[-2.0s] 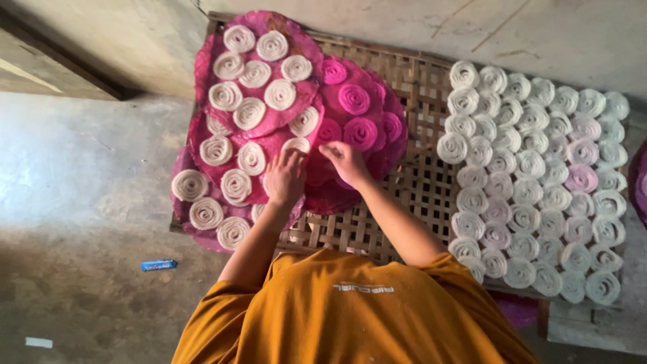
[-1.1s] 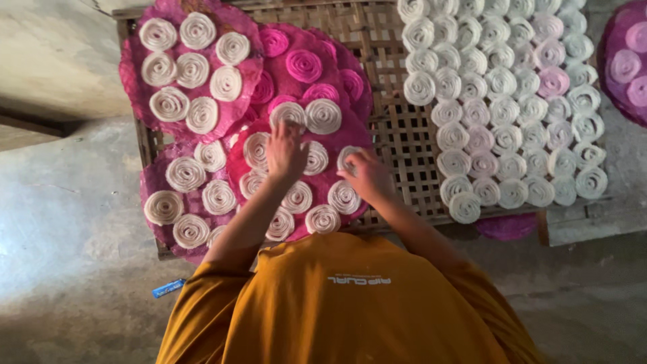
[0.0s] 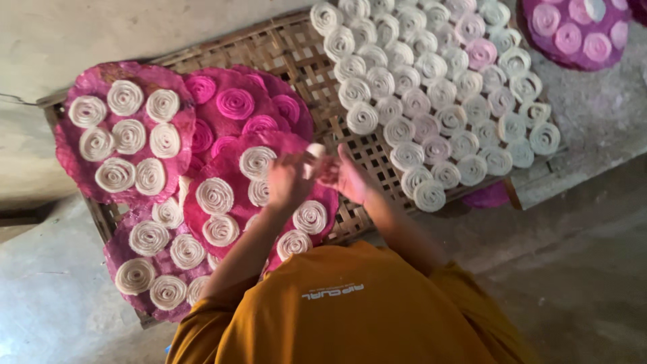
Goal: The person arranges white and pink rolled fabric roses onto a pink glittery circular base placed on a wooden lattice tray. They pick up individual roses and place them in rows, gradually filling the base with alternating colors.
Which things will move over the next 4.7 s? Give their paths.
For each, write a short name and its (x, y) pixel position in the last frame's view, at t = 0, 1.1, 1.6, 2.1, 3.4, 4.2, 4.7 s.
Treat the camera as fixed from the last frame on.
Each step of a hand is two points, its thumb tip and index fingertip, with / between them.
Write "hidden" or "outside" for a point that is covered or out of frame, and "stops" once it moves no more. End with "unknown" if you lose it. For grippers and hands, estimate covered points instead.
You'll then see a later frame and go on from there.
white rolled rose: (314, 157) (371, 135) stops
white rolled rose: (258, 162) (335, 165) (378, 154) (405, 165) stops
white rolled rose: (263, 190) (263, 190) (268, 183) (370, 183) (409, 176) stops
white rolled rose: (309, 216) (309, 216) (309, 216) (312, 204) (389, 208) (381, 205) hidden
white rolled rose: (294, 246) (294, 246) (294, 246) (294, 246) (349, 214) (326, 210) (337, 159)
left hand: (313, 169)/(308, 158) (329, 179)/(323, 155) (261, 182)/(255, 170) (315, 202)/(316, 182) (336, 209)/(342, 196) (323, 212)/(320, 197) (329, 167)/(326, 153)
right hand: (336, 154)/(332, 151) (351, 159)/(336, 154) (381, 157)/(395, 138) (370, 181)/(367, 171) (397, 205)/(398, 191) (385, 208)/(392, 191) (352, 165)/(341, 160)

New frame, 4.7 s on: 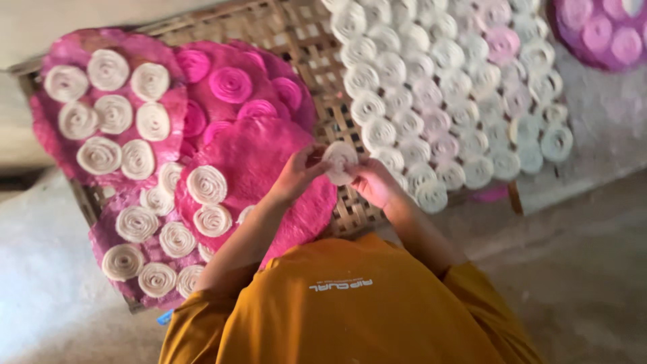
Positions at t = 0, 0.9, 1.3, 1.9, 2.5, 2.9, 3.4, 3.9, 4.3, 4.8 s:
white rolled rose: (341, 162) outside (342, 1) stops
white rolled rose: (212, 219) (239, 191) (287, 130) (351, 63) (354, 50) (347, 36) stops
white rolled rose: (206, 184) (206, 184) (261, 159) (308, 138) (313, 148) (338, 111) (357, 63) stops
white rolled rose: (249, 215) (249, 215) (249, 215) (249, 215) (249, 215) (249, 215) (282, 215) (337, 142) (365, 94) (364, 93)
white rolled rose: (262, 249) (262, 249) (262, 249) (262, 249) (262, 249) (262, 249) (290, 215) (324, 173) (322, 181) (319, 178)
left hand: (330, 165)/(328, 149) (234, 187)/(221, 185) (291, 160)/(289, 155) (303, 154)/(292, 138) (307, 150)/(302, 142) (332, 150)/(321, 133) (279, 222)/(268, 211) (335, 177)/(323, 158) (318, 181)/(317, 170) (317, 176)/(314, 165)
right hand: (355, 164)/(343, 156) (356, 33)/(349, 11) (303, 135)/(288, 146) (352, 67)/(349, 63) (355, 53)/(364, 22) (342, 102)/(336, 102) (356, 63)/(358, 38) (341, 142)/(336, 141) (370, 94)/(361, 86) (370, 88)/(372, 61)

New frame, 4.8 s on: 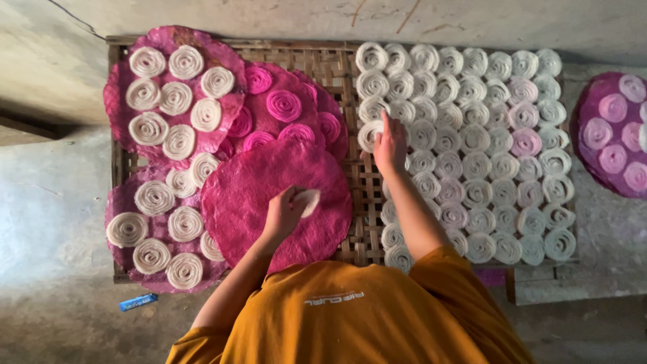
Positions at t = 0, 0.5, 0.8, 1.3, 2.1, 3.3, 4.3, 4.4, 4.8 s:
round pink plastic sheet: (277, 207) (277, 207) (277, 207) (399, 142) (442, 183) stops
round pink plastic sheet with print and stain: (175, 95) (175, 95) (175, 95) (175, 95) (159, 97) (208, 222) stops
white rolled rose: (372, 136) (359, 135) stops
white rolled rose: (306, 202) (367, 166) (373, 157) (351, 173) (301, 212) stops
white rolled rose: (217, 82) (217, 82) (217, 82) (217, 82) hidden (317, 202) (298, 240) (305, 232) (305, 232)
white rolled rose: (185, 62) (185, 62) (185, 62) (185, 62) hidden (240, 150) (279, 185) (293, 199) (322, 236)
white rolled rose: (206, 114) (206, 114) (206, 114) (206, 114) (206, 114) (206, 114) (206, 114) (206, 114) (278, 221)
left hand: (304, 200)/(305, 188) (324, 188)/(324, 178) (273, 190)/(273, 181) (241, 182)/(241, 170) (184, 104)/(190, 92) (236, 150)/(224, 140) (287, 179)/(280, 176) (294, 199)/(296, 188) (271, 222)/(277, 202)
right hand: (377, 134)/(385, 112) (368, 161)/(367, 147) (369, 155)/(375, 135) (429, 166)/(434, 166) (445, 222)/(459, 217) (351, 187)/(349, 178) (334, 205)/(346, 192) (330, 208)/(339, 198) (329, 228)/(341, 217)

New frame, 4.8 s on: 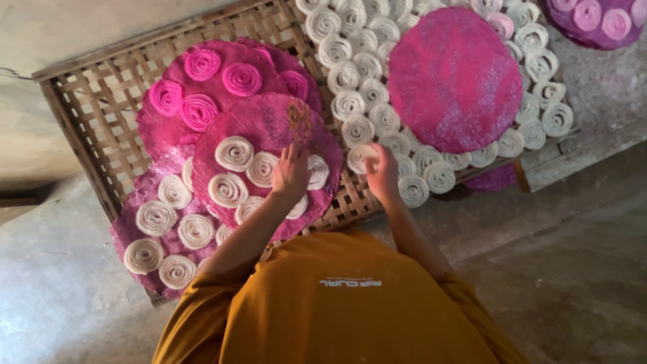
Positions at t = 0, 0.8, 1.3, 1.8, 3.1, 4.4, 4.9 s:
pink plastic sheet with pink roses: (209, 99) (209, 99) (209, 99) (209, 99) (233, 78) (169, 87) (151, 41)
white rolled rose: (362, 159) (382, 115) stops
white rolled rose: (314, 172) (366, 174) (391, 133) stops
white rolled rose: (295, 204) (295, 204) (336, 196) (373, 187) (399, 149) stops
white rolled rose: (264, 169) (264, 169) (278, 184) (288, 194) (343, 134) outside outside
white rolled rose: (235, 153) (235, 153) (235, 153) (235, 153) (235, 153) (235, 153) (211, 81)
pink rolled rose: (242, 79) (242, 79) (242, 79) (242, 79) (259, 47) (164, 53) (148, 3)
pink rolled rose: (202, 64) (202, 64) (202, 64) (202, 64) (212, 27) (114, 61) (107, 22)
pink rolled rose: (199, 111) (199, 111) (199, 111) (199, 111) (219, 82) (162, 109) (141, 58)
pink rolled rose: (166, 97) (166, 97) (166, 97) (166, 97) hidden (131, 119) (111, 72)
pink rolled rose: hidden hidden hidden hidden hidden (203, 48) outside
left hand: (308, 173)/(306, 153) (256, 164)/(251, 145) (318, 203)/(316, 187) (285, 192)/(282, 178) (222, 63)/(202, 50) (124, 109)/(104, 100) (222, 104)/(210, 95)
right hand: (363, 158)/(370, 142) (368, 174)/(374, 156) (344, 193)/(333, 186) (373, 184)/(377, 169) (352, 140)/(349, 142) outside (270, 65)/(266, 60)

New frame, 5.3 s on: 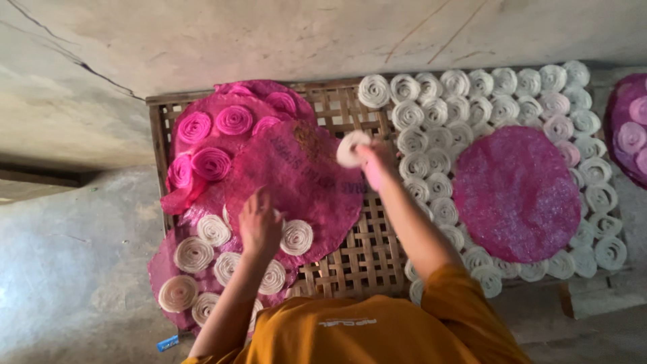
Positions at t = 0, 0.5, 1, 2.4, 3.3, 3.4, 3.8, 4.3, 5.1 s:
round pink plastic sheet with print and stain: (295, 192) (295, 192) (295, 192) (295, 192) (295, 192) (295, 192) (295, 192) (295, 192) (321, 241)
white rolled rose: (353, 149) (384, 112) (370, 121) stops
white rolled rose: (265, 254) (277, 223) (338, 192) (381, 170) (375, 146) (378, 147) (367, 161) stops
white rolled rose: (295, 238) (295, 238) (309, 203) (337, 187) (333, 192) (335, 194) (339, 185) (363, 176) (347, 216)
left hand: (285, 213)/(267, 189) (269, 221)/(261, 216) (334, 216)/(329, 199) (326, 180)/(325, 177) (324, 191)/(313, 171) (326, 193)/(319, 176) (338, 182)/(336, 175) (263, 261)/(255, 239) (293, 269)/(291, 255)
right hand: (356, 145)/(353, 138) (387, 111)/(399, 89) (348, 181)/(339, 176) (380, 165)/(380, 162) (376, 144)/(382, 134) (381, 140)/(387, 131) (362, 173)/(351, 185) (369, 168)/(370, 154) (333, 222)/(349, 208)

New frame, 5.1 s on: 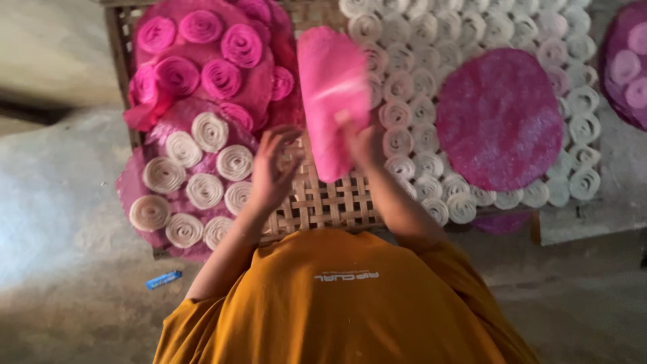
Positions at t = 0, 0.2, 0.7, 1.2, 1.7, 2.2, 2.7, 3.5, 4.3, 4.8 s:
round pink plastic sheet with print and stain: (334, 101) (440, 91) (467, 144) stops
white rolled rose: (363, 69) (359, 77) (342, 104) (342, 104) (342, 104) (342, 104) (342, 104) (342, 104) (342, 104) hidden
white rolled rose: (209, 131) (209, 131) (218, 127) (325, 139) (366, 124) (336, 124) stops
white rolled rose: (183, 149) (183, 149) (183, 149) (183, 149) (206, 137) (324, 166) (361, 154) (342, 146) stops
white rolled rose: (164, 175) (164, 175) (164, 175) (164, 175) (229, 172) (300, 170) (288, 169) (336, 178) (351, 162) (351, 162)
white rolled rose: (235, 162) (235, 162) (235, 162) (235, 162) (235, 162) (235, 162) (235, 162) (235, 162) (288, 210) (328, 196)
left hand: (299, 155)/(297, 141) (241, 154)/(236, 135) (219, 131)/(204, 124) (236, 151)/(240, 128) (202, 139)/(194, 137) (307, 179)/(302, 150) (285, 170)/(279, 155) (247, 159)/(241, 144) (296, 210)/(294, 193) (217, 171)/(212, 154)
right hand: (339, 116)/(356, 102) (483, 105)/(483, 112) (465, 153)/(465, 145) (335, 134)/(338, 128) (368, 125)/(379, 102) (333, 161)/(330, 149) (367, 148)/(370, 132) (337, 181)/(340, 169) (320, 181)/(304, 180) (352, 177)/(358, 162)

